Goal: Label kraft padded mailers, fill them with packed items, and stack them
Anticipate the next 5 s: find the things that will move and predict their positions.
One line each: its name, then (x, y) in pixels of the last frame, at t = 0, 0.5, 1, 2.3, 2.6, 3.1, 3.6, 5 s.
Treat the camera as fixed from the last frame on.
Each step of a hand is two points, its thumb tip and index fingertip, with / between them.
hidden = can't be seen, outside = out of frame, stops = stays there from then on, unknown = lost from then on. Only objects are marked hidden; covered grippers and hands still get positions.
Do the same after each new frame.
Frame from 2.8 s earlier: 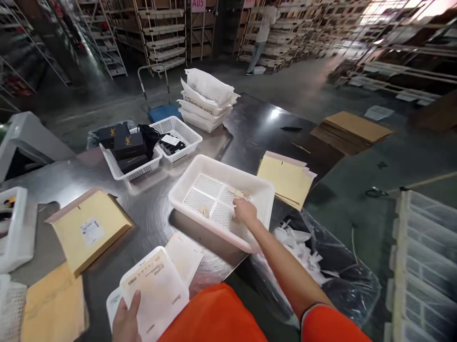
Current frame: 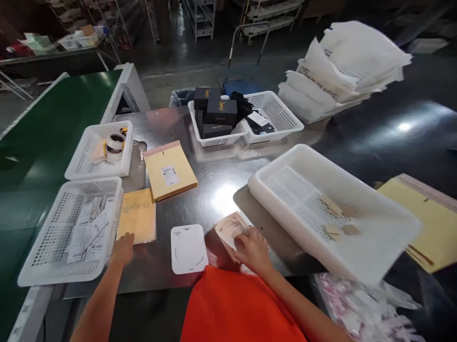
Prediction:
white printed sachets: (233, 234) (238, 234) (235, 236) (204, 254) hidden hidden hidden hidden
small kraft padded mailer: (136, 217) (141, 217) hidden (173, 234) (172, 237) (181, 262) (182, 272) (223, 182)
right hand: (237, 249)/(238, 241) (240, 253)/(242, 244) (240, 256)/(241, 247) (207, 251)/(205, 247) (205, 261)/(200, 233) (216, 283)/(191, 269) (228, 290)/(227, 291) (242, 201)/(249, 195)

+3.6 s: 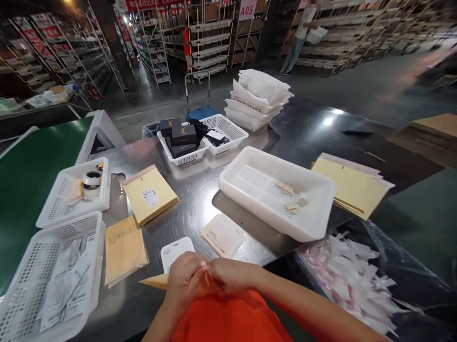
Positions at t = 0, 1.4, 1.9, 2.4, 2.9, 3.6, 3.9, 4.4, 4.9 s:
small kraft padded mailer: (171, 282) (199, 191) stops
white printed sachets: (223, 235) (223, 235) (227, 233) (196, 256) (199, 256) (193, 249) (191, 247) (193, 251) (185, 241)
left hand: (201, 262)/(209, 266) (157, 260)/(159, 260) (168, 267)/(161, 267) (179, 244)/(182, 243) (190, 245)/(185, 240) (181, 243)/(177, 240) (184, 242)/(178, 240) (189, 255)/(188, 260) (191, 252)/(193, 259)
right hand: (215, 282)/(214, 283) (214, 201)/(220, 195) (234, 228)/(241, 227) (200, 245)/(197, 234) (199, 246)/(197, 224) (278, 196)/(279, 196) (203, 238)/(205, 238) (201, 248)/(202, 242) (192, 262)/(195, 245)

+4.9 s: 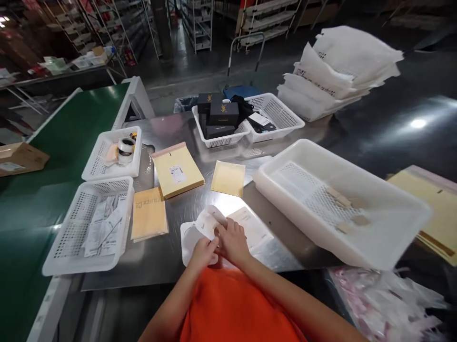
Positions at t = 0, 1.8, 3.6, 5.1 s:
white printed sachets: (211, 226) (209, 246) hidden hidden
small kraft padded mailer: (149, 213) (181, 229) (183, 243) (228, 181)
white printed sachets: (248, 228) (248, 228) (248, 228) (241, 222)
left hand: (214, 237)/(215, 244) (201, 236)/(203, 232) (230, 240)/(226, 247) (192, 240)/(183, 239)
right hand: (213, 247)/(218, 231) (216, 251)/(212, 246) (213, 253)/(214, 256) (244, 214)/(251, 207)

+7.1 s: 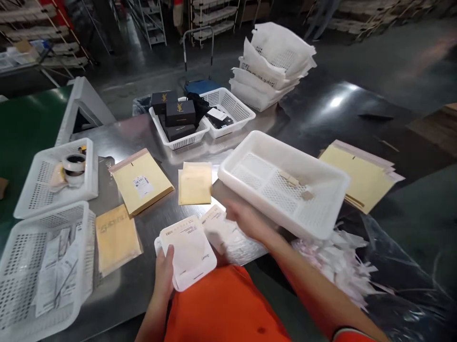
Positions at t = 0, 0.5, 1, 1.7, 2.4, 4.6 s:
white printed sachets: (189, 252) (181, 255) (180, 242) (203, 233) (188, 247) hidden
small tan packet: hidden (185, 249) (184, 234) (207, 225) hidden hidden
small kraft padded mailer: (118, 239) (118, 239) (118, 239) (116, 235) hidden (154, 298)
left hand: (174, 241)/(174, 240) (171, 248)/(172, 243) (182, 246)/(188, 262) (119, 260)/(120, 260) unknown
right hand: (233, 215)/(221, 205) (189, 246)/(194, 238) (185, 269)/(187, 246) (205, 253)/(208, 244) (195, 258)/(198, 253) (196, 246)/(185, 242)

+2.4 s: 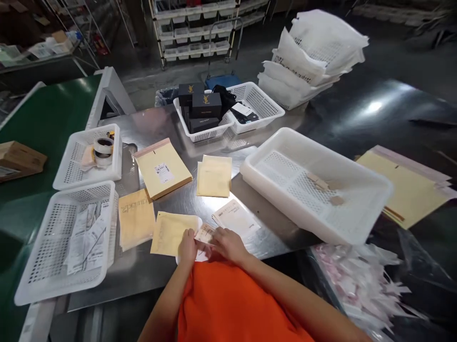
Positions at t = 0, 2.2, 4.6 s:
small kraft padded mailer: hidden (187, 265) (213, 173)
white rounded flat pack: (182, 238) (182, 238) (191, 241)
right hand: (212, 245)/(214, 242) (222, 231)/(210, 227) (228, 178)/(239, 166)

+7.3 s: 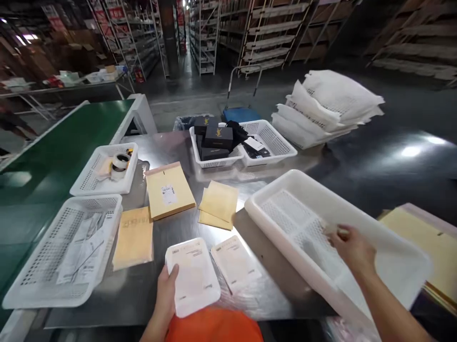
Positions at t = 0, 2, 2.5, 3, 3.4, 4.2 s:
white printed sachets: (192, 276) (212, 263) (208, 264) (204, 266) (198, 275) (197, 275)
small tan packet: (331, 234) (215, 257) (210, 259) (206, 262) (202, 265) (199, 269)
small kraft padded mailer: (134, 237) (135, 234) (135, 235) (152, 248) (168, 262) (170, 258)
left hand: (180, 261)/(178, 258) (138, 259)/(137, 256) (131, 255)/(138, 253) unknown
right hand: (329, 229)/(325, 227) (211, 286)/(214, 278) unknown

